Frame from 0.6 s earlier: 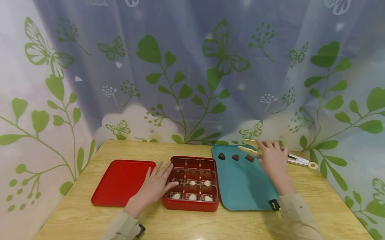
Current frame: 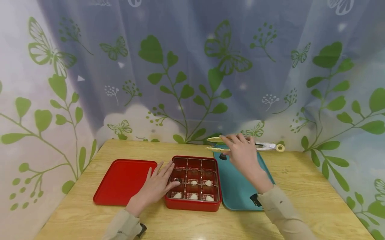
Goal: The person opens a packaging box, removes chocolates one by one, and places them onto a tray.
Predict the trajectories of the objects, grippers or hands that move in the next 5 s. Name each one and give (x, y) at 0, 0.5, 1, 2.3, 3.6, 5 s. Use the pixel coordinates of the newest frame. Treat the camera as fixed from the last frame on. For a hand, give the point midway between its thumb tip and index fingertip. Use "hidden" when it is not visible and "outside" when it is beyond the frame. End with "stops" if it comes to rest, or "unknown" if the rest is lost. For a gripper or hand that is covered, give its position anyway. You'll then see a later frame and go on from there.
cream-tipped metal tongs: (245, 145) (210, 152) (189, 153) (215, 159) (261, 157) (259, 160)
oval dark chocolate: (177, 181) (177, 181) (177, 181) (179, 169) (226, 159) (226, 167)
right hand: (221, 142) (193, 159) (180, 164) (197, 160) (239, 154) (234, 157)

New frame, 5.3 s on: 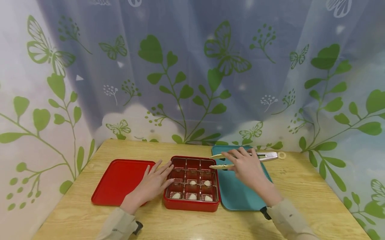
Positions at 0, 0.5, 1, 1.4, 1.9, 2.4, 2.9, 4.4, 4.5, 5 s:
cream-tipped metal tongs: (248, 159) (227, 155) (209, 154) (204, 156) (207, 158) (224, 162) (253, 157) (276, 162) (276, 162) (266, 159)
round white chocolate: (192, 182) (192, 182) (192, 182) (192, 182) (192, 181) (191, 172) (215, 156) (239, 167) stops
right hand: (223, 158) (207, 162) (196, 164) (195, 168) (197, 168) (205, 161) (231, 152) (251, 155) (252, 154) (240, 155)

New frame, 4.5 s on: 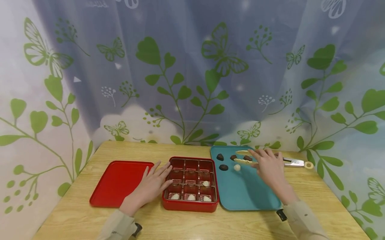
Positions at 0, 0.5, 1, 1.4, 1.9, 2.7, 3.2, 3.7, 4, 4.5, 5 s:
cream-tipped metal tongs: (274, 161) (264, 159) (241, 156) (222, 158) (213, 159) (236, 160) (262, 159) (293, 162) (292, 163) (287, 163) (284, 162)
oval white chocolate: (206, 183) (206, 183) (206, 183) (206, 183) (206, 183) (203, 174) (221, 157) (250, 157) (253, 163) (251, 169) (251, 169)
right hand: (250, 154) (238, 156) (219, 162) (210, 166) (207, 169) (216, 163) (238, 155) (267, 155) (265, 159) (261, 162) (257, 156)

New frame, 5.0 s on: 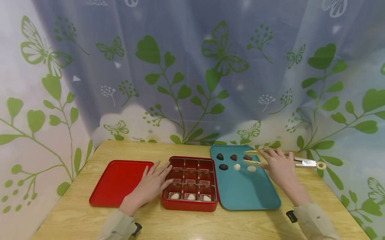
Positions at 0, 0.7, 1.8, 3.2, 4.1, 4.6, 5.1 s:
cream-tipped metal tongs: (285, 161) (249, 160) (177, 167) (248, 163) (260, 172) (266, 169) (250, 163)
oval white chocolate: (175, 196) (175, 196) (174, 196) (210, 163) (226, 178) stops
right hand: (257, 156) (223, 157) (173, 181) (226, 158) (236, 171) (239, 165) (224, 163)

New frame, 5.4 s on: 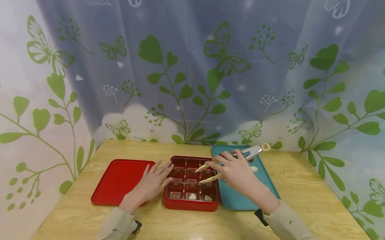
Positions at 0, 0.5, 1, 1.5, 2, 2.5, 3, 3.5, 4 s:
cream-tipped metal tongs: (233, 162) (205, 167) (200, 170) (218, 169) (248, 165) (280, 168) (278, 172) (276, 168) (251, 165)
heart-shaped white chocolate: (192, 196) (192, 196) (191, 196) (189, 190) (208, 171) (239, 170) (242, 178) stops
right hand: (211, 167) (195, 177) (193, 183) (200, 176) (225, 164) (254, 164) (252, 171) (248, 164) (226, 168)

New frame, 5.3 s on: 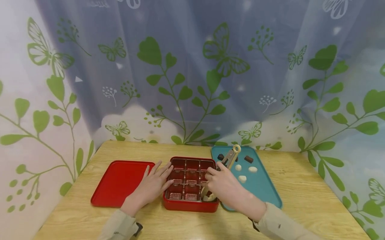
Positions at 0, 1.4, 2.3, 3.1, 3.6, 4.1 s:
cream-tipped metal tongs: (221, 172) (292, 172) (296, 180) (278, 181) (289, 181) (288, 184)
triangular white chocolate: (206, 198) (247, 168) (254, 179) stops
right hand: (213, 184) (263, 165) (265, 172) (265, 162) (277, 165) (278, 171)

